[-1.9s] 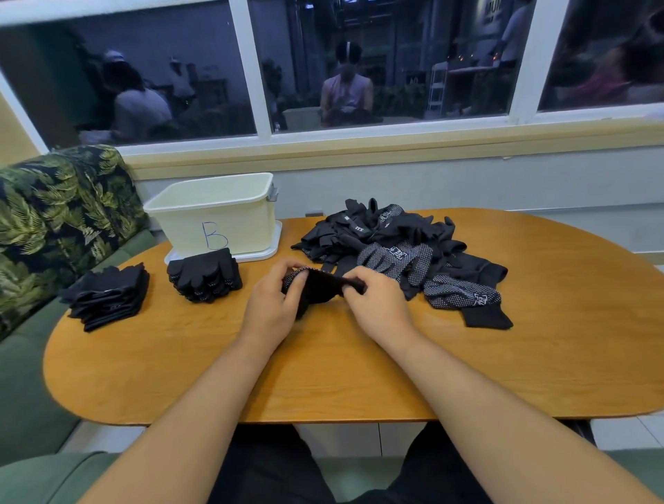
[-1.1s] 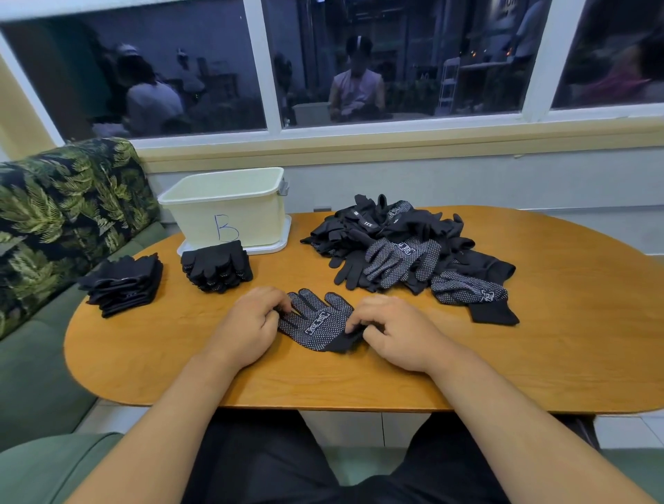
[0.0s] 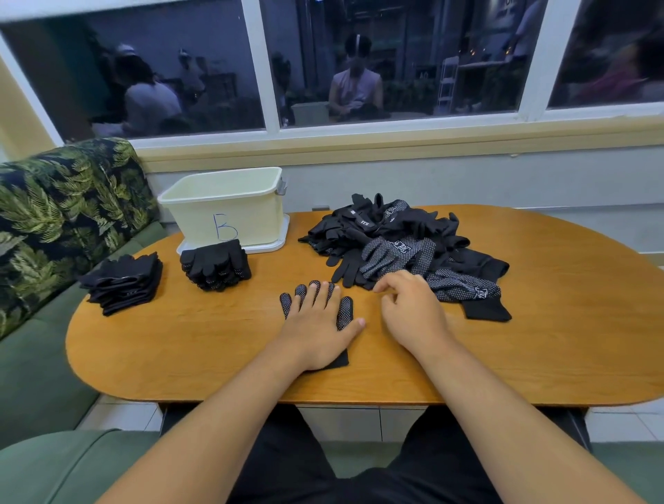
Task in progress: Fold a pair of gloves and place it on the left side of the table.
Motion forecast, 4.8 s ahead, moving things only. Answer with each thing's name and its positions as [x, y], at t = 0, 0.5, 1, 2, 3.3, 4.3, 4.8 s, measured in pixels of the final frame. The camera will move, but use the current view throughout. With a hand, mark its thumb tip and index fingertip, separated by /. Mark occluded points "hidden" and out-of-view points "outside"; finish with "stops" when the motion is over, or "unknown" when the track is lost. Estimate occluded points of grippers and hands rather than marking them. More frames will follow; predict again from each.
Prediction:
black dotted-grip glove: [323, 329] [322, 335] [318, 389] stops
black dotted-grip glove: [398, 257] [398, 257] [395, 257] [353, 250] [307, 309] [316, 317] [318, 327]
left hand: [361, 317]/[336, 283] [351, 313]/[332, 283] [336, 312]/[330, 288] [323, 220]/[324, 221] [290, 325]/[283, 331] [305, 346]/[292, 303] [302, 347]/[294, 308]
right hand: [390, 295]/[375, 293] [405, 289]/[389, 282] [427, 242]/[423, 234] [366, 234]/[362, 200] [327, 315]/[317, 306] [330, 340]/[311, 327] [332, 359]/[312, 346]

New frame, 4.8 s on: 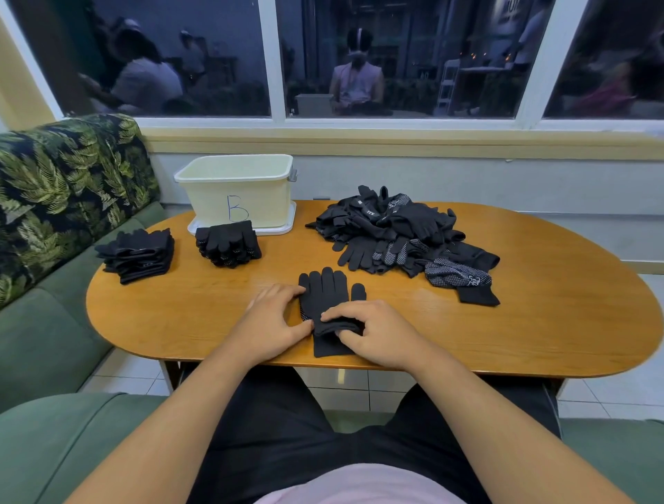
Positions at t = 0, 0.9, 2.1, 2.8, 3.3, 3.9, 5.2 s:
black dotted-grip glove: [330, 347] [330, 347] [330, 347] [330, 347] [330, 347] [330, 347] [337, 315]
black dotted-grip glove: [328, 301] [329, 306] [332, 314] [332, 309] [333, 309] [338, 308] [335, 299]
left hand: [313, 318]/[305, 285] [308, 313]/[311, 313] [301, 327]/[312, 310] [315, 327]/[318, 314] [315, 327]/[316, 318] [333, 306]/[335, 290] [316, 338]/[337, 320]
right hand: [341, 330]/[322, 317] [328, 339]/[320, 317] [364, 299]/[354, 297] [345, 331]/[344, 334] [347, 332]/[346, 333] [346, 332]/[341, 335] [349, 331]/[351, 328]

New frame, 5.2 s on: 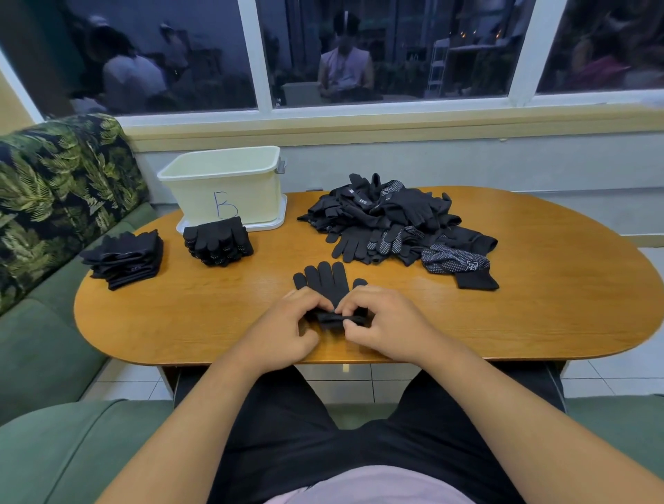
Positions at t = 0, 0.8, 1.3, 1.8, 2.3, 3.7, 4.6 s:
black dotted-grip glove: [331, 310] [334, 305] [333, 291] [333, 301] [333, 297] [339, 285] [204, 217]
black dotted-grip glove: [330, 293] [330, 288] [332, 281] [332, 295] [331, 289] [339, 292] [205, 222]
left hand: [313, 335]/[333, 314] [322, 302]/[332, 289] [319, 287]/[314, 268] [320, 284]/[327, 271] [326, 311]/[329, 298] [322, 283]/[300, 247] [176, 219]/[184, 205]
right hand: [346, 325]/[347, 322] [347, 314]/[338, 295] [345, 278]/[352, 287] [348, 293]/[326, 286] [351, 295]/[329, 291] [354, 279]/[350, 263] [228, 207]/[217, 204]

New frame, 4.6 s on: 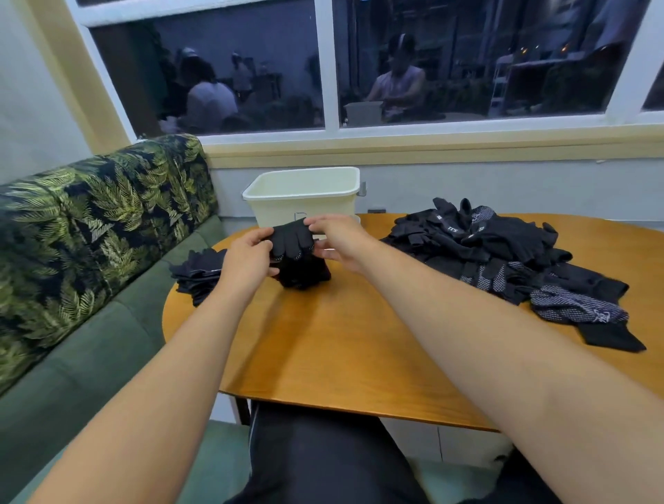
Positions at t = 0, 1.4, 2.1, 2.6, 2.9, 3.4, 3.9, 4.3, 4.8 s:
black fingerless glove: hidden hidden [507, 236] [487, 262] [480, 283] [469, 313] [465, 316] [479, 319] [481, 331]
black fingerless glove with 5.11 strap: hidden hidden hidden hidden [518, 238] [518, 238] [518, 238] [515, 237] [549, 242]
left hand: [265, 241]/[272, 227] [424, 269]/[425, 270] [443, 270]/[448, 263] [479, 280]/[465, 229] [476, 283]/[469, 263] [443, 291]/[420, 326] [429, 302]/[429, 286] [455, 315]/[467, 315] [472, 327]/[460, 332]
right hand: [316, 231]/[305, 227] [483, 268]/[473, 257] [527, 247]/[521, 229] [528, 241]/[521, 235] [488, 262]/[483, 258] [481, 274]/[489, 253] [483, 289]/[478, 280] [533, 263]/[520, 256] [555, 244]/[566, 228]

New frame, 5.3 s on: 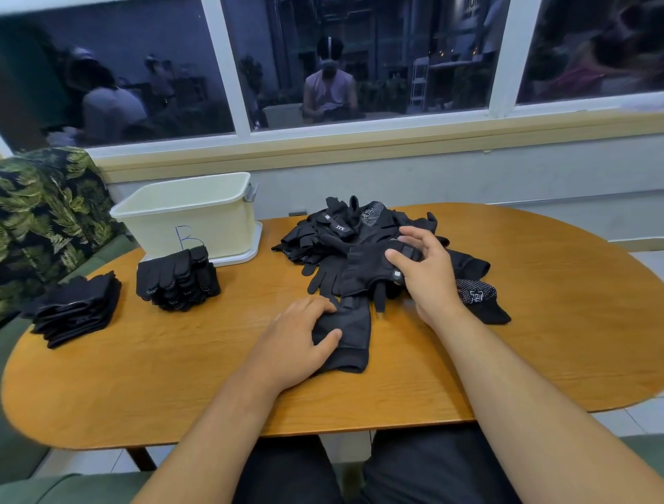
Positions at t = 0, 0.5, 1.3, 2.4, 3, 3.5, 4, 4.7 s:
black fingerless glove: [347, 333] [335, 345] [308, 394] stops
black fingerless glove with 5.11 strap: [373, 266] [358, 251] [319, 262] [323, 339] [316, 338] [320, 334] [323, 332] [321, 348]
left hand: [339, 329]/[338, 309] [326, 341]/[324, 305] [325, 258]/[301, 231] [284, 356]/[283, 331] [309, 371]/[285, 342] [295, 312]/[295, 317] [299, 306]/[294, 313] [308, 342]/[305, 313]
right hand: [390, 249]/[402, 226] [379, 264]/[371, 242] [322, 237]/[328, 228] [339, 370]/[317, 345] [330, 332]/[319, 314] [321, 357]/[306, 353] [319, 360]/[304, 352] [316, 347]/[316, 310]

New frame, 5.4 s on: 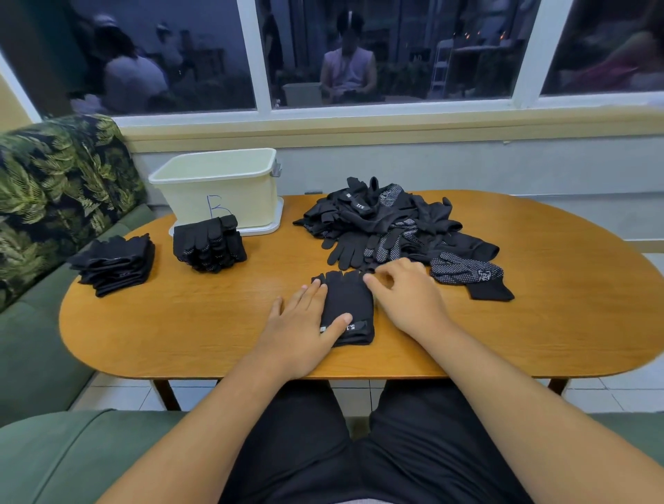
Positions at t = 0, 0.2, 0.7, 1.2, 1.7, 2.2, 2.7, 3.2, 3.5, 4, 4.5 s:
black fingerless glove: [351, 340] [351, 340] [326, 298] [251, 273] [96, 291] [27, 249] [66, 239] hidden hidden hidden hidden
black fingerless glove with 5.11 strap: [345, 306] [346, 305] [330, 284] [276, 261] [159, 271] [80, 237] [101, 231] [96, 246] [107, 242] stops
left hand: [346, 313]/[325, 281] [347, 314]/[326, 281] [327, 289]/[281, 257] [260, 274]/[219, 235] [128, 282]/[116, 248] [59, 247]/[41, 212] [84, 240]/[78, 225] [76, 238]/[69, 227] [83, 223]/[83, 210] [284, 229]/[286, 218] [349, 239]/[347, 226]
right hand: [367, 274]/[375, 271] [356, 281]/[369, 285] [350, 247]/[352, 242] [299, 225]/[299, 232] [166, 260]/[159, 227] [88, 258]/[100, 214] [114, 228]/[121, 214] [108, 229]/[113, 241] [123, 205]/[127, 206] [301, 217]/[294, 205] [384, 232]/[383, 220]

